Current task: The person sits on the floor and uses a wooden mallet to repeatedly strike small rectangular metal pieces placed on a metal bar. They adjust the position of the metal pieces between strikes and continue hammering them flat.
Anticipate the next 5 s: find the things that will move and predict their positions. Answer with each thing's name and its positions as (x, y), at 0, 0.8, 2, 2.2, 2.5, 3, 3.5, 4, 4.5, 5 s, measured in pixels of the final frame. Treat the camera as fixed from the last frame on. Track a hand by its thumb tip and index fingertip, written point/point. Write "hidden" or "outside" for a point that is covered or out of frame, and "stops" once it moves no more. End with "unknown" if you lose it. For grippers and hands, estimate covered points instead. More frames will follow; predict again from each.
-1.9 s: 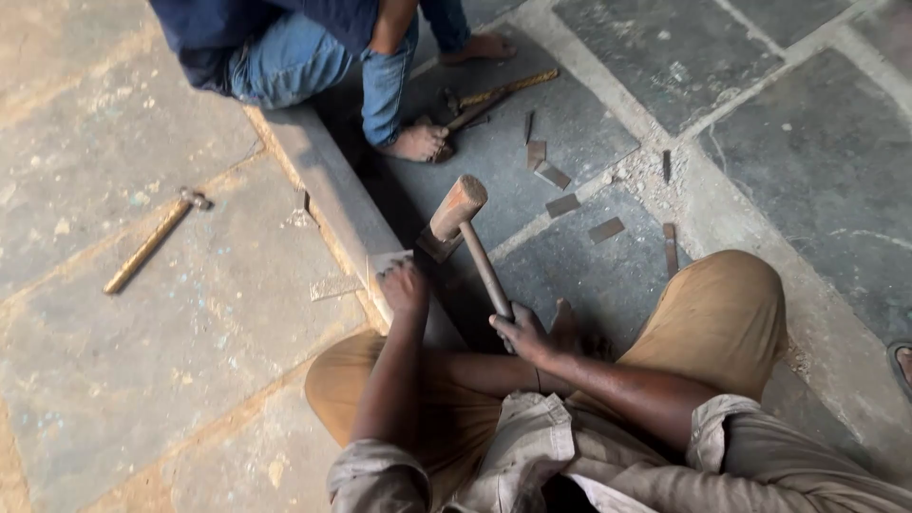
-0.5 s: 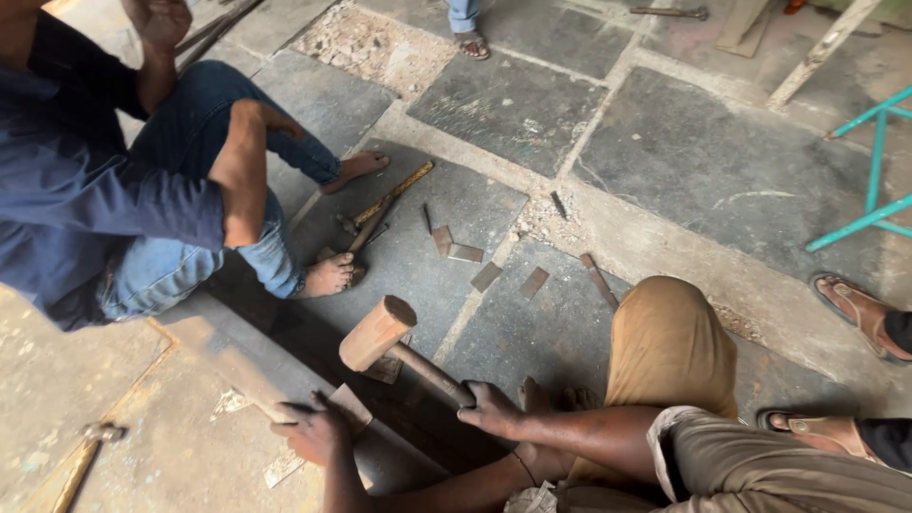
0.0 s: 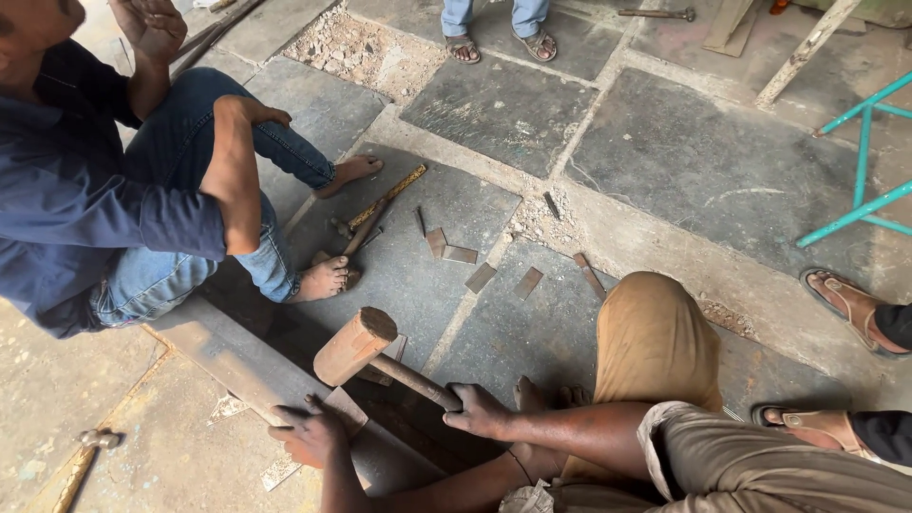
wooden mallet: (373, 358) (389, 303) (463, 270) (524, 248) (400, 305) (511, 246) (538, 229) (496, 238) (472, 227) (452, 312)
right hand: (446, 420)/(452, 408) (426, 386)/(434, 376) (453, 363)/(458, 360) (495, 262)/(481, 254) (415, 388)/(430, 393) (436, 332)/(444, 331) (456, 264)/(460, 270) (456, 287)/(464, 294) (460, 307)/(466, 308) (474, 393)/(477, 397)

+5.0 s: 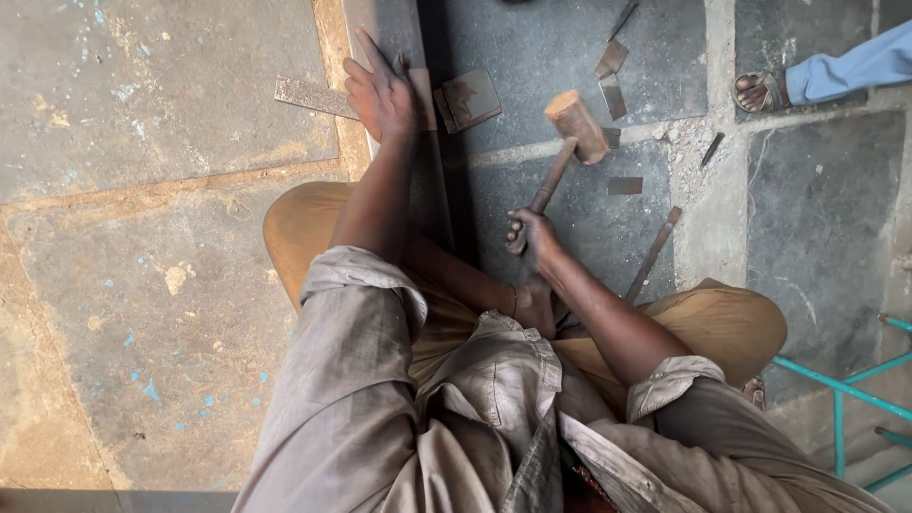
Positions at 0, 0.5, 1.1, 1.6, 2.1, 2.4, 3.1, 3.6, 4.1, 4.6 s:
wooden mallet: (571, 143) (530, 156) (666, 124) (701, 217) (740, 230) (533, 99) (599, 77) (547, 64) (673, 88) (423, 133)
metal plate with folded edge: (420, 98) (433, 173) (410, 112) (412, 119) (407, 114) (407, 115) (408, 112) (408, 109) (403, 106) (374, 108)
left hand: (396, 54)/(350, 22) (456, 149)/(443, 120) (395, 82)/(368, 42) (388, 79)/(333, 48) (385, 76)/(335, 44) (383, 83)/(337, 44) (379, 85)/(340, 41) (385, 74)/(342, 35) (380, 77)/(348, 71) (378, 92)/(371, 114)
right hand: (514, 218)/(511, 222) (504, 243)/(509, 252) (548, 208)/(557, 213) (549, 185)/(557, 193) (547, 193)/(554, 201) (512, 199)/(527, 206) (537, 181)/(543, 181) (526, 180)/(539, 181) (573, 214)/(572, 203) (481, 215)/(499, 202)

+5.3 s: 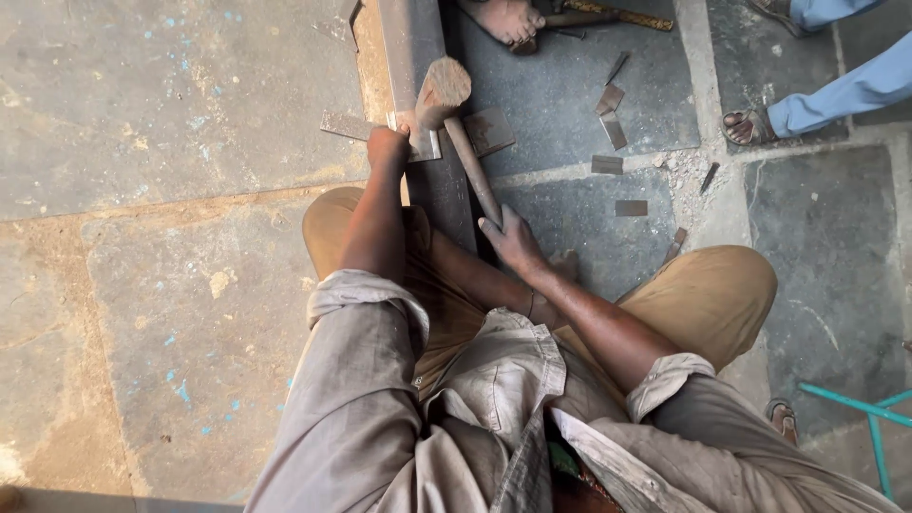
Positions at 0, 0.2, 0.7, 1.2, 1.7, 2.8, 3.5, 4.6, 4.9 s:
wooden mallet: (447, 111) (583, 87) (491, 41) (457, 112) (502, 127) (520, 201) (695, 238) (484, 150) (604, 141)
metal plate with folded edge: (415, 137) (416, 134) (414, 135) (412, 136) (414, 135) (418, 116) (445, 147) stops
left hand: (411, 119)/(394, 134) (409, 120)/(400, 140) (409, 119)/(396, 134) (406, 120)/(394, 138) (406, 122)/(394, 139) (414, 113)/(405, 112) (426, 98)/(384, 75) (423, 99)/(388, 74) (416, 99)/(385, 72)
right hand: (468, 214)/(486, 210) (566, 158)/(571, 149) (509, 182)/(518, 178) (476, 220)/(491, 222) (501, 218)/(515, 209) (469, 210)/(473, 209) (600, 205)/(603, 206) (493, 246)/(507, 236) (556, 203)/(562, 208)

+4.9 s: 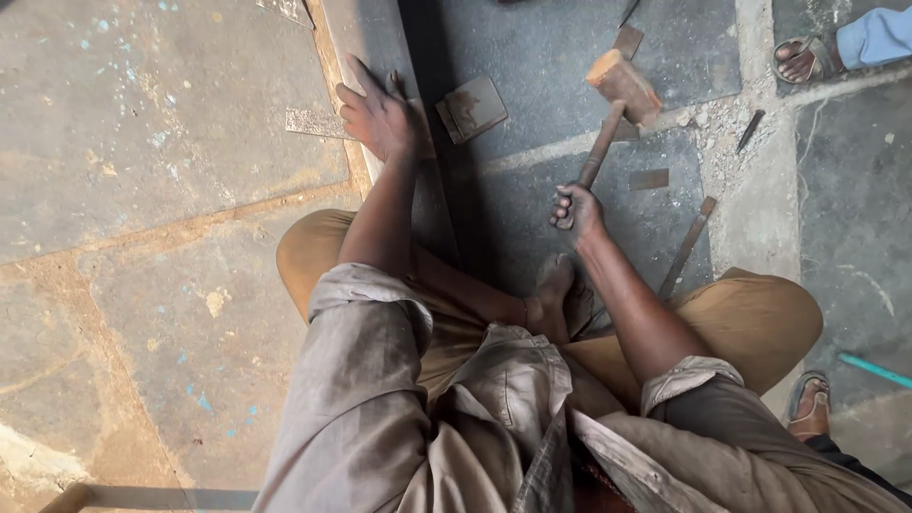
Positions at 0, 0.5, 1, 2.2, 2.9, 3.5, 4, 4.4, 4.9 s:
wooden mallet: (617, 105) (560, 116) (706, 97) (429, 119) (393, 15) (407, 31) (415, 63) (388, 103) (387, 100)
metal plate with folded edge: (420, 128) (426, 187) (391, 125) stops
left hand: (385, 80)/(343, 53) (455, 172)/(438, 157) (394, 127)/(392, 101) (384, 114)/(383, 142) (384, 111)/(388, 135) (381, 111)/(386, 135) (379, 108)/(387, 130) (370, 114)/(372, 125) (369, 123)/(368, 128)
right hand: (560, 184)/(568, 189) (512, 206)/(516, 208) (554, 206)/(563, 216) (483, 212)/(503, 207) (491, 161)/(519, 153) (499, 196)/(518, 178) (488, 206)/(508, 191) (463, 194)/(485, 177) (448, 190)/(472, 168)

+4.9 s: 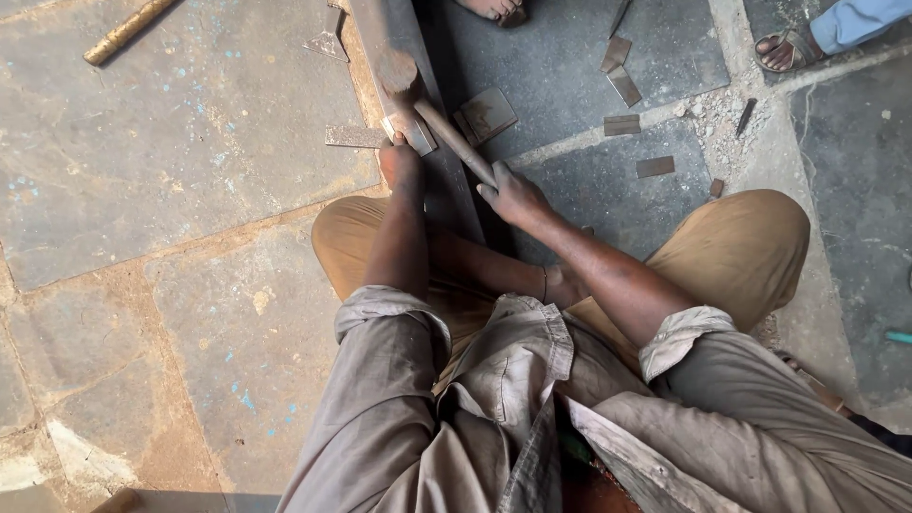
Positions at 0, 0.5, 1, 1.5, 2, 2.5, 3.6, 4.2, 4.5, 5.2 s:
wooden mallet: (413, 94) (427, 105) (451, 109) (477, 62) (417, 55) (460, 52) (519, 225) (521, 216) (524, 215) (572, 182)
metal plate with folded edge: (410, 133) (411, 136) (411, 131) (413, 132) (415, 134) (410, 137) (592, 162) stops
left hand: (396, 127)/(396, 134) (398, 136)/(399, 142) (399, 134)/(396, 139) (401, 132)/(396, 136) (401, 129)/(401, 133) (397, 131)/(401, 138) (524, 203)/(525, 187) (528, 189)/(523, 175) (529, 186)/(524, 170) (543, 152)/(538, 146)
right hand: (469, 168)/(488, 150) (479, 184)/(496, 176) (492, 204)/(509, 201) (499, 198)/(511, 196) (490, 186)/(507, 177) (486, 185)/(502, 189) (524, 273)/(538, 266) (525, 254)/(534, 256) (527, 247)/(535, 248) (570, 232)/(578, 201)

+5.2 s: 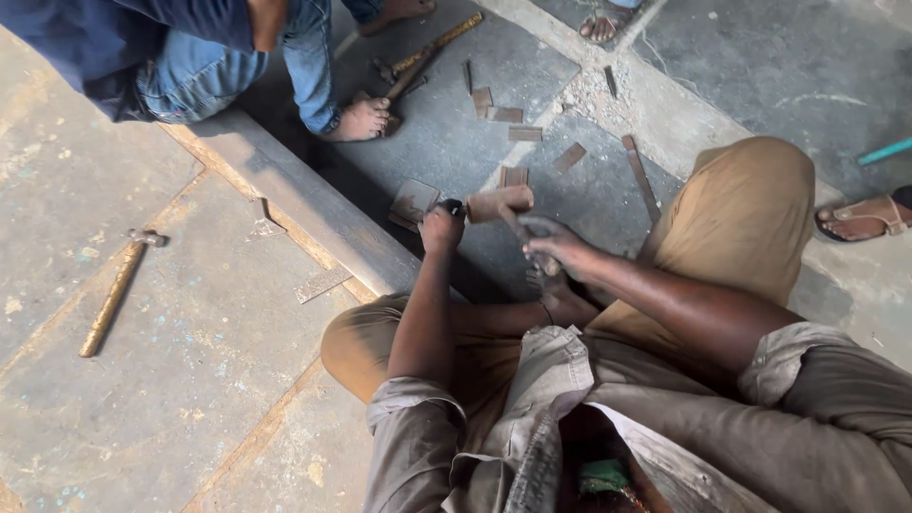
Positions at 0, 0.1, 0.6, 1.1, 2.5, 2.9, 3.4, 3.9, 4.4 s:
wooden mallet: (503, 208) (520, 166) (689, 124) (691, 135) (522, 162) (541, 180) stops
grey stained metal plate: (413, 202) (413, 202) (413, 202) (413, 202) (413, 202) (413, 202) (419, 204) (456, 206) (463, 220)
left hand: (467, 200)/(461, 199) (478, 207)/(470, 206) (531, 249)/(522, 216) (541, 250)/(528, 221) (582, 347)/(580, 305) (409, 162)/(385, 153) (423, 217)/(400, 206) (446, 211)/(433, 204) (454, 211)/(449, 213)
right hand: (527, 247)/(519, 219) (560, 219)/(542, 202) (677, 99)/(668, 99) (679, 108)/(665, 111) (552, 186)/(543, 192) (568, 216)/(571, 219) (570, 215)/(576, 220) (571, 213)/(573, 218) (565, 207)/(566, 208)

